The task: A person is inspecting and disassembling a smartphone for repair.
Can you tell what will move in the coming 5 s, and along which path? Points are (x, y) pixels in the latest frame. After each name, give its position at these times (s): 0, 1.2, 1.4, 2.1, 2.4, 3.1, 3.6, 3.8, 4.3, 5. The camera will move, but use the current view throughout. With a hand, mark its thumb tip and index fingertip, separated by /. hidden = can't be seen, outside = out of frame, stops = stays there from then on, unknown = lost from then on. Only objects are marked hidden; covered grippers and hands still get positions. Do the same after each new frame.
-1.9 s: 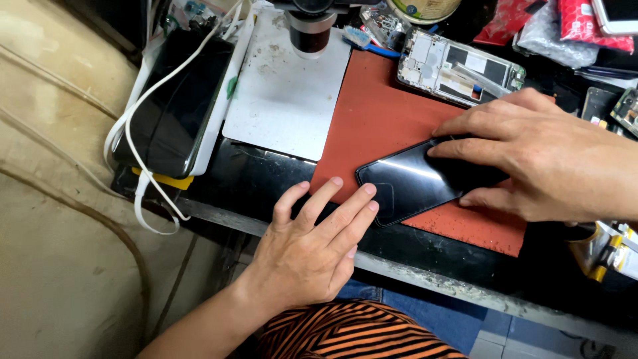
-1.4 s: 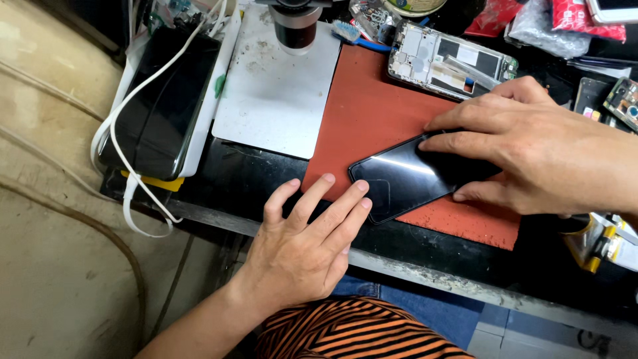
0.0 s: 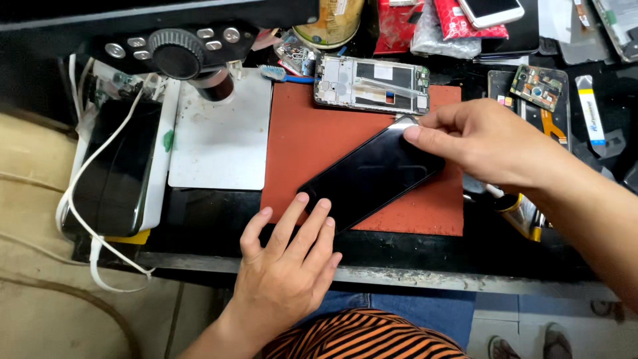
black smartphone: (372, 175) (345, 164) (337, 154) (338, 178) (311, 200) (297, 191) (305, 189) (307, 190) (306, 193) (301, 195)
left hand: (338, 250)/(332, 225) (354, 146)/(344, 107) (343, 127)/(333, 84) (334, 160)/(318, 122) (302, 187)/(285, 147) (285, 178)/(267, 135) (294, 175)/(273, 131) (298, 177)/(274, 129) (300, 183)/(273, 136) (296, 185)/(267, 136)
right hand: (407, 132)/(407, 154) (429, 79)/(419, 50) (451, 81)/(388, 120) (442, 54)/(435, 47) outside/(408, 2) (398, 19)/(406, 28) (430, 292)/(353, 191) (428, 290)/(359, 183) (376, 285)/(369, 184) (409, 309)/(358, 192)

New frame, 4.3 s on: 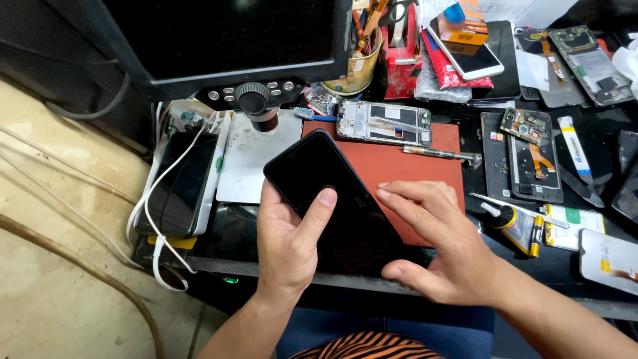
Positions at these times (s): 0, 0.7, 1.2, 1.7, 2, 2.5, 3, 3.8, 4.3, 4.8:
black smartphone: (333, 201) (330, 202) (332, 205) (337, 213) (343, 212) (341, 206) (376, 243) (343, 209) (338, 199) (343, 201)
left hand: (330, 192)/(309, 160) (327, 193)/(305, 159) (331, 196)/(307, 160) (341, 211)/(318, 175) (339, 210)/(318, 170) (334, 202)/(313, 163) (364, 241)/(366, 219) (327, 207)/(320, 188) (322, 200)/(312, 175) (330, 206)/(316, 185)
right hand: (387, 273)/(381, 195) (412, 278)/(373, 200) (388, 276)/(380, 192) (372, 209)/(419, 138) (394, 198)/(405, 138) (399, 219)/(380, 174) (368, 194)/(337, 148) (400, 58)/(424, 70) (427, 232)/(378, 167) (448, 255)/(380, 186)

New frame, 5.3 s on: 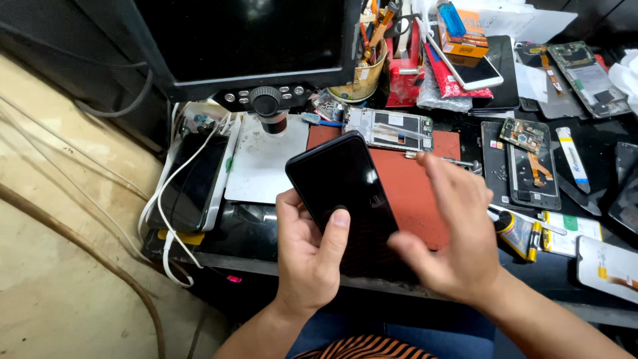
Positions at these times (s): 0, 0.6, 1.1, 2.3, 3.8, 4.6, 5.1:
black smartphone: (351, 207) (368, 215) (356, 195) (365, 178) (364, 173) (360, 157) (365, 166)
left hand: (340, 216)/(321, 192) (352, 225)/(337, 202) (345, 210)/(334, 187) (352, 185)/(345, 146) (365, 176)/(350, 154) (361, 146)/(345, 134) (365, 153)/(350, 144)
right hand: (392, 238)/(429, 158) (415, 196)/(414, 152) (413, 60)/(415, 56) (414, 152)/(357, 155) (429, 117)/(436, 135) (477, 285)/(477, 275) (461, 281)/(463, 260)

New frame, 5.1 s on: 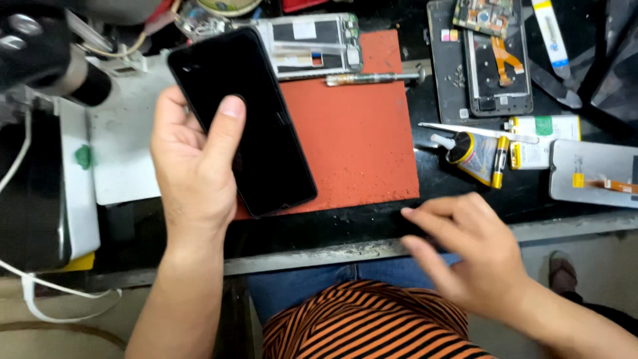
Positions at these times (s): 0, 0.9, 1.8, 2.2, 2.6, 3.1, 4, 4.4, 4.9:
black smartphone: (244, 122) (284, 156) (302, 188) (296, 181) (255, 143) (220, 142) (206, 145) (212, 149) (272, 123)
left hand: (233, 102)/(211, 91) (276, 130)/(261, 107) (300, 164)/(301, 134) (295, 153)/(296, 126) (243, 120)/(233, 100) (199, 113)/(204, 92) (189, 121)/(180, 97) (191, 120)/(188, 95) (281, 68)/(296, 44)
right hand: (406, 239)/(406, 213) (398, 133)/(384, 126) (392, 125)/(380, 119) (393, 119)/(382, 116) (411, 97)/(410, 80) (437, 102)/(433, 83) (279, 90)/(306, 91) (278, 78)/(280, 83) (393, 55)/(384, 68)

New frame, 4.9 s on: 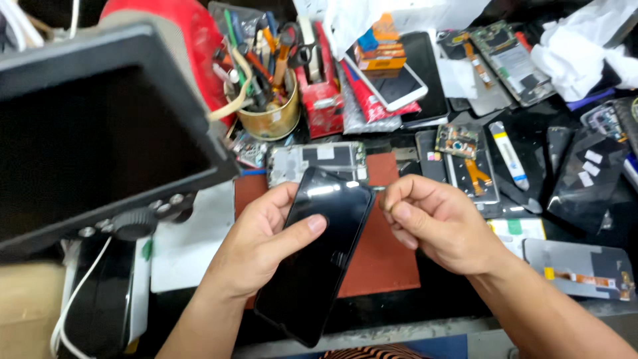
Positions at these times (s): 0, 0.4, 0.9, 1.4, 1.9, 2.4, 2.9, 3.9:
black smartphone: (314, 254) (324, 250) (324, 257) (324, 255) (331, 249) (335, 250) (338, 250) (340, 254)
left hand: (323, 221)/(330, 198) (331, 222)/(336, 194) (330, 237)/(334, 209) (330, 237)/(330, 205) (334, 238)/(331, 208) (339, 242)/(332, 212) (341, 241)/(336, 211) (344, 241)/(338, 215)

